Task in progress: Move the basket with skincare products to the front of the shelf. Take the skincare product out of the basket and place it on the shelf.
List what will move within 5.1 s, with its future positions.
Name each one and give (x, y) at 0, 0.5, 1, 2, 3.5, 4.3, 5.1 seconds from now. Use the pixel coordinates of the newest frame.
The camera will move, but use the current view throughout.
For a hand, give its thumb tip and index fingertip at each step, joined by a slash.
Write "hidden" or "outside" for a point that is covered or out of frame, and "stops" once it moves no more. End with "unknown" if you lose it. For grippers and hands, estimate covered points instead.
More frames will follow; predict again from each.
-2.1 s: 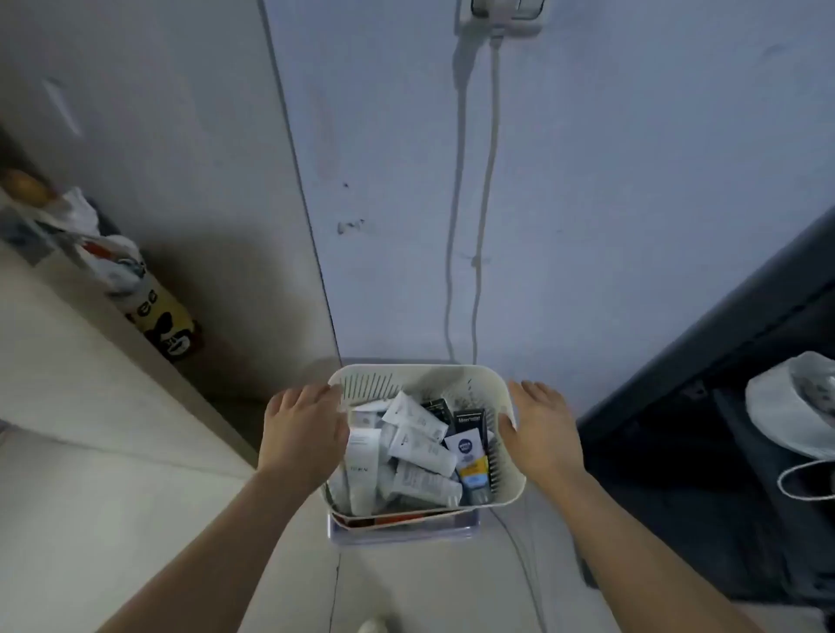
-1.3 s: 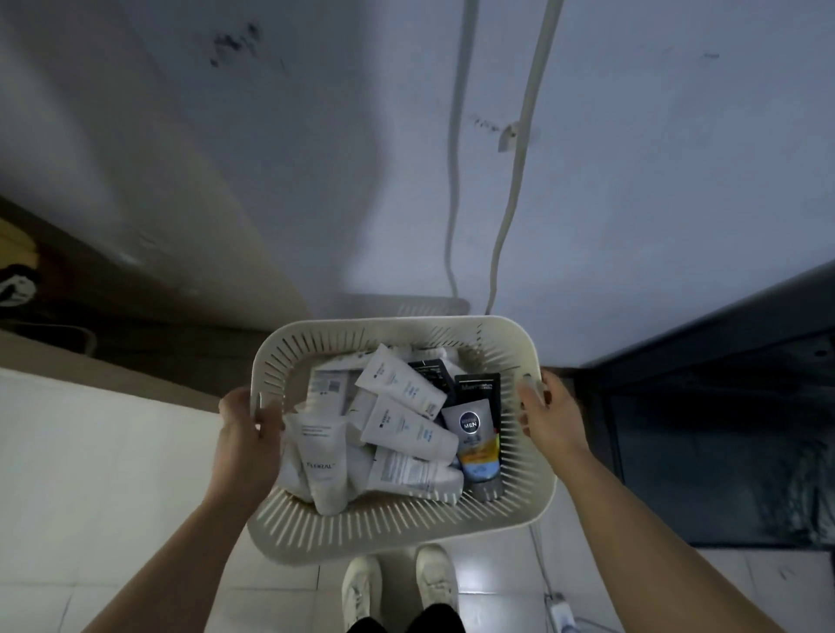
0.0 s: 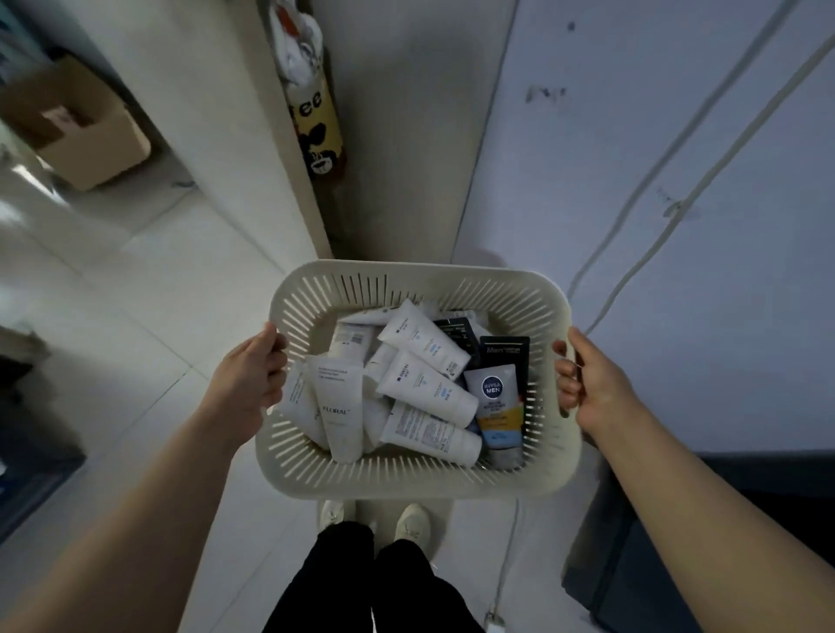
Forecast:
cream slotted plastic basket: (420, 381) (159, 519) outside hidden hidden hidden hidden
white FLORAL tube: (339, 407) (86, 602) outside outside hidden hidden outside
white FLORAL tube: (299, 405) outside outside hidden hidden hidden hidden
white FLORAL tube: (350, 345) (71, 518) outside hidden hidden outside outside
short white tube with blue label: (428, 389) (172, 522) outside hidden hidden hidden hidden
short white tube with blue label: (424, 339) (157, 462) outside hidden hidden outside outside
left hand: (273, 321)/(282, 348) outside outside unknown
right hand: (566, 330)/(555, 348) (304, 355)/(300, 385) outside unknown

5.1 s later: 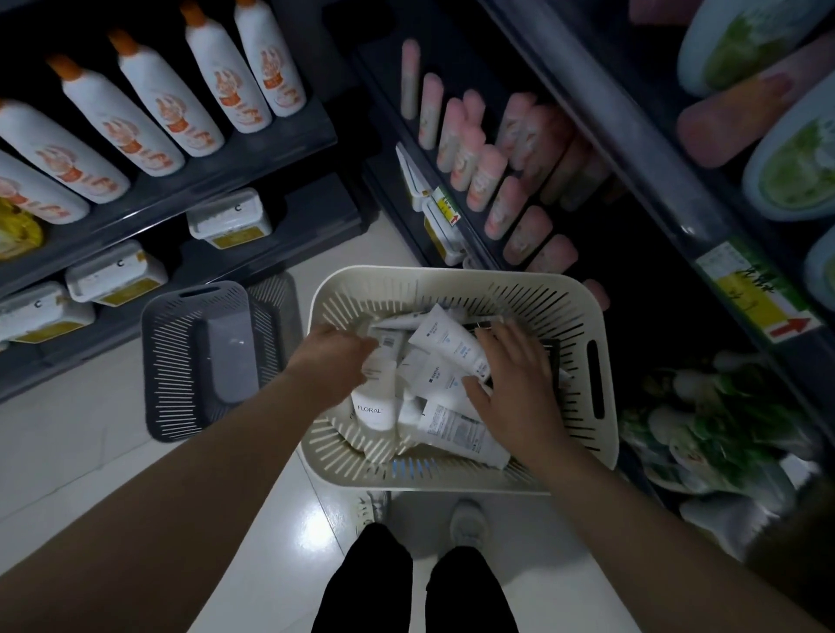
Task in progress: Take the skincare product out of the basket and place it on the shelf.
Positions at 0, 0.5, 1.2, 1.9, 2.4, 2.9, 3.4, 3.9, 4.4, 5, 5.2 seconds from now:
white FLORAL tube: (376, 392) (352, 393) (166, 386) (211, 368) (258, 177) hidden hidden hidden hidden hidden hidden
white FLORAL tube: hidden hidden (333, 419) (328, 412) (464, 290) hidden hidden hidden hidden hidden hidden
left hand: (364, 372)/(370, 341) (345, 365)/(338, 359) (83, 383)/(82, 385) (149, 359)/(146, 361) (197, 81)/(205, 97) unknown
right hand: (466, 375)/(480, 327) (447, 374)/(456, 328) (331, 409)/(337, 349) (340, 406)/(352, 400) (493, 275)/(546, 284) unknown

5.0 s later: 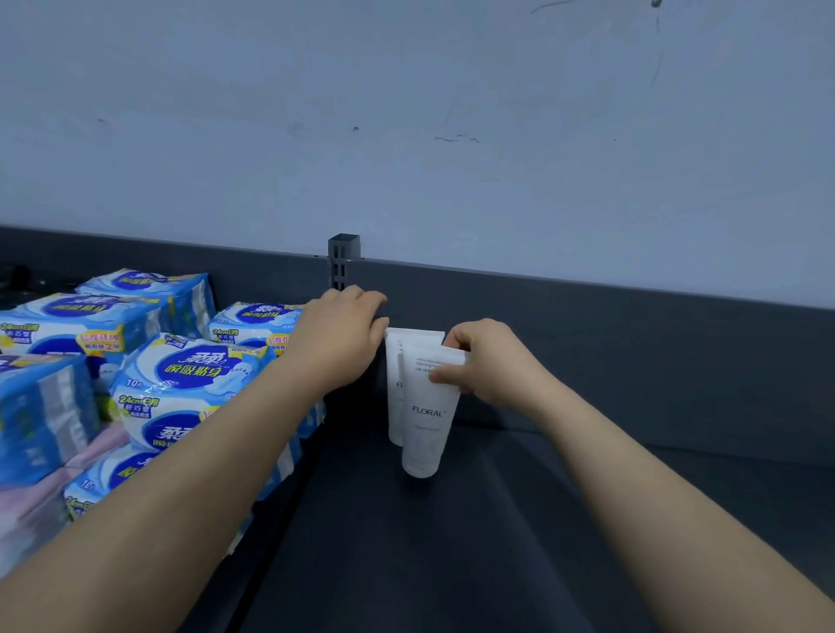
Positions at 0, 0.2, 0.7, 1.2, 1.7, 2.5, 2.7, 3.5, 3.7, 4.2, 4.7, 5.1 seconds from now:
white FLORAL tube: (429, 407) (412, 413) (409, 409) (413, 387) stops
left hand: (385, 314)/(382, 297) (374, 325)/(364, 298) (359, 355)/(349, 325) (160, 477)/(144, 430) outside outside outside outside outside outside outside outside
right hand: (431, 373)/(452, 366) (414, 380)/(437, 375) (416, 364)/(423, 326) (255, 484)/(266, 414) outside outside outside outside outside outside outside outside

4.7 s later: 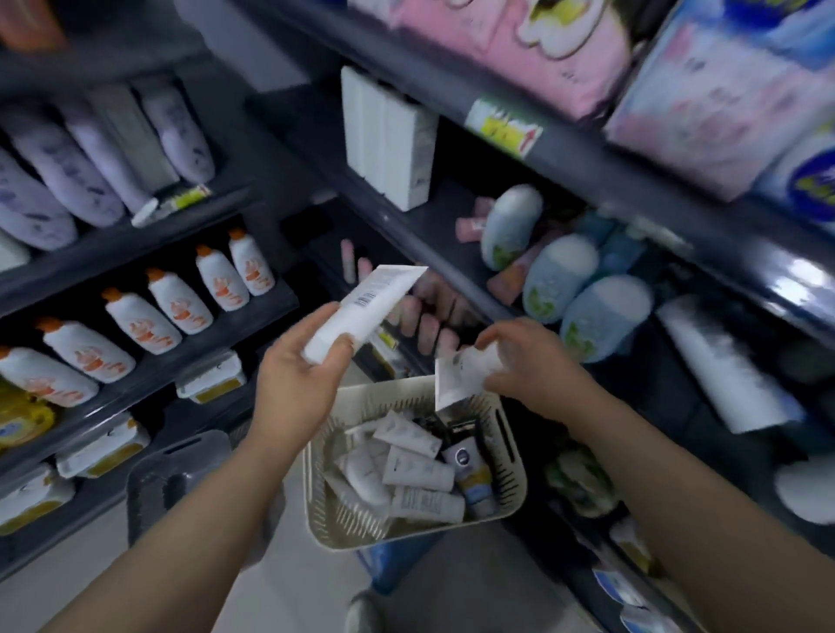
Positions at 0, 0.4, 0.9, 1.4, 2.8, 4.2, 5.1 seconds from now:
white FLORAL tube: (363, 313) (594, 241) outside outside outside stops
white FLORAL tube: (466, 373) (753, 341) outside outside outside hidden hidden
left hand: (354, 334)/(341, 305) (610, 290)/(565, 245) outside outside outside (474, 447)/(446, 388) (361, 461)/(349, 447)
right hand: (485, 382)/(474, 348) (807, 361)/outside unknown

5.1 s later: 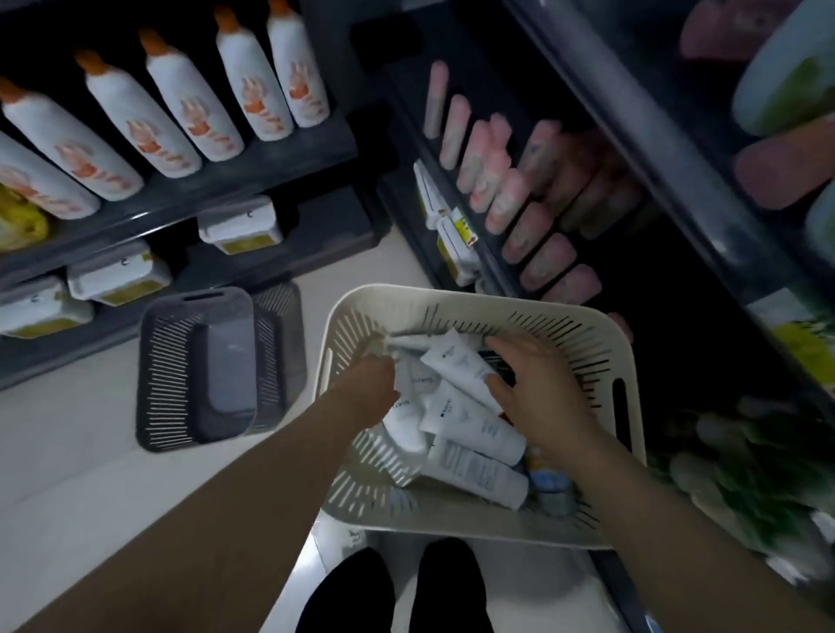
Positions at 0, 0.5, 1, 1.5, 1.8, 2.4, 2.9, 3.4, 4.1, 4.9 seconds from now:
white FLORAL tube: (404, 411) (405, 415) (314, 400) (154, 435) (168, 436) (157, 219) hidden hidden hidden hidden
white FLORAL tube: (382, 445) (382, 445) (382, 445) (384, 440) (390, 442) (443, 347) hidden hidden hidden hidden
left hand: (398, 389)/(387, 364) (414, 392)/(393, 366) (317, 380)/(289, 362) (144, 415)/(105, 411) (161, 417)/(129, 412) (167, 164)/(92, 122) unknown
right hand: (491, 378)/(487, 348) (486, 369)/(481, 352) (424, 388)/(414, 363) (360, 415)/(361, 397) (362, 411)/(364, 403) (444, 294)/(477, 284) unknown

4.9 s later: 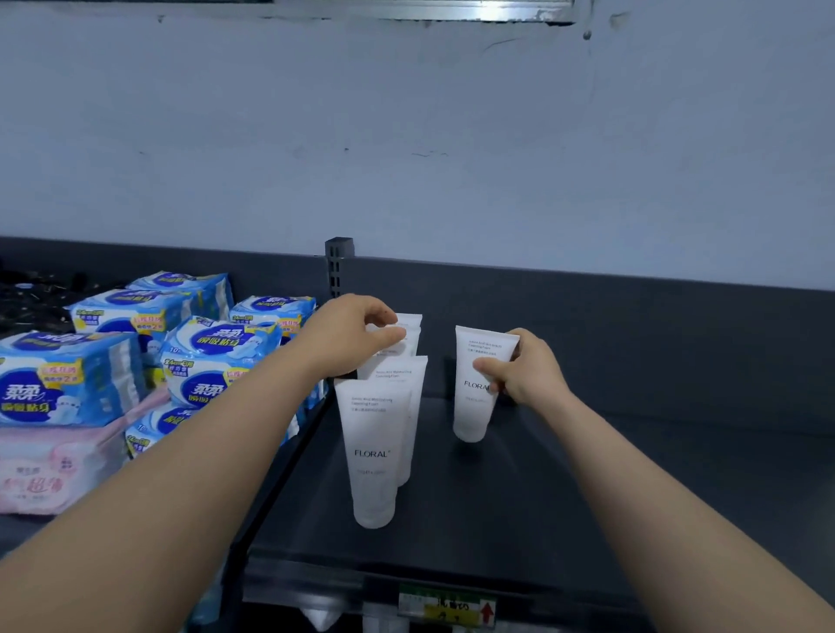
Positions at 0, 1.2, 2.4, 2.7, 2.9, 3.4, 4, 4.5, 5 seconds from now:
white FLORAL tube: (479, 382) (456, 384) stops
short white tube with blue label: outside outside outside outside outside outside outside outside (287, 510)
short white tube with blue label: outside outside outside outside outside outside outside outside (416, 510)
left hand: (404, 327)/(397, 322) (307, 361)/(296, 335) outside outside outside outside outside outside (266, 469)/(272, 469)
right hand: (480, 364)/(494, 354) (368, 358)/(377, 301) outside outside outside outside outside outside (399, 493)/(422, 471)

